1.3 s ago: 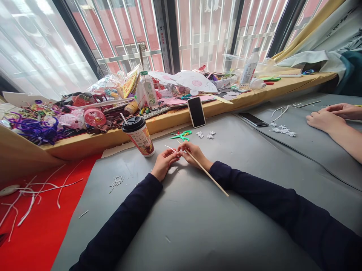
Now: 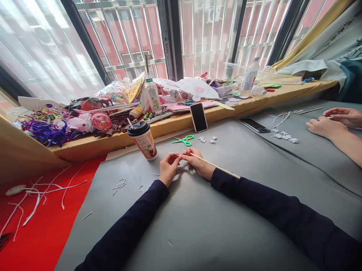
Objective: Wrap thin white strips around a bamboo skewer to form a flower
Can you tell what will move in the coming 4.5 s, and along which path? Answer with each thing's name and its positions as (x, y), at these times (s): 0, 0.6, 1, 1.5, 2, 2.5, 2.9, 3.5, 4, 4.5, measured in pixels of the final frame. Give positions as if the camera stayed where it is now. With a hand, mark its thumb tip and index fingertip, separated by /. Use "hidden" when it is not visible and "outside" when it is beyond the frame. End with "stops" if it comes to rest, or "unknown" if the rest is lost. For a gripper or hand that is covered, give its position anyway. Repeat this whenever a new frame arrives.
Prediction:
bamboo skewer: (214, 165) (211, 174) (207, 180) (208, 181) (208, 181) (204, 186) (205, 187) (206, 186) (207, 186) (210, 183)
right hand: (183, 156)/(189, 154) (183, 157)/(189, 155) (182, 158)/(187, 158) (182, 161)/(187, 158) (183, 160)/(187, 157) (183, 159)/(184, 158) (183, 160)/(184, 160) (183, 161)/(184, 161) stops

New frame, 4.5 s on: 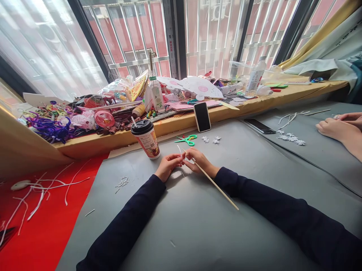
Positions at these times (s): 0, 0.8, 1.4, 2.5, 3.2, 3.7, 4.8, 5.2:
bamboo skewer: (214, 184) (215, 180) (214, 181) (212, 179) (203, 182) (202, 182) (202, 185) (209, 180)
right hand: (185, 162)/(190, 161) (186, 159)/(192, 158) (186, 158)/(191, 158) (187, 155)/(194, 153) (188, 158)/(191, 154) stops

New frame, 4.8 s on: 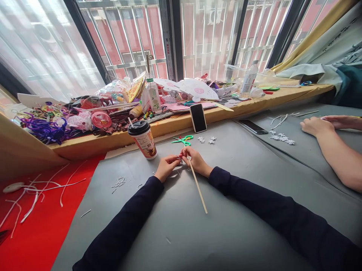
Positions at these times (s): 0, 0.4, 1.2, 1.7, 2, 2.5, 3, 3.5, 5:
bamboo skewer: (197, 183) (204, 179) (210, 174) (217, 168) (218, 167) (206, 159) (209, 147) (210, 150) (208, 146)
left hand: (181, 161)/(183, 159) (181, 160)/(183, 161) (183, 161)/(186, 161) (178, 157)/(180, 155) (180, 158)/(182, 158) (179, 158)/(179, 156) stops
right hand: (184, 157)/(186, 157) (184, 155)/(186, 156) (183, 156)/(189, 154) (186, 150)/(194, 151) (185, 153)/(191, 153) (187, 149)/(181, 144) (183, 155)/(182, 153) stops

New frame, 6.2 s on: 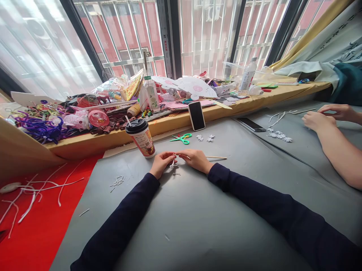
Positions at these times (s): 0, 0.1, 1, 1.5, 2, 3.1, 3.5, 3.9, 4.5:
bamboo skewer: (201, 157) (201, 156) (203, 157) (204, 157) (204, 158) (203, 155) (206, 151) (203, 152) (202, 153)

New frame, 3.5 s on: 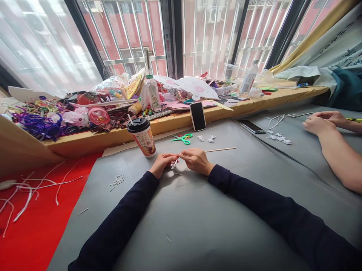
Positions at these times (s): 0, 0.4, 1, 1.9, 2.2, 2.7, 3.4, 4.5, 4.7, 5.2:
white strip flower: (175, 163) (176, 163) (178, 163) (181, 169) (180, 168) (179, 167) stops
left hand: (177, 158)/(178, 159) (177, 156)/(179, 157) (176, 155)/(178, 157) (178, 159)/(178, 163) (178, 159)/(177, 163) (177, 159)/(177, 162) (177, 161)/(177, 165) stops

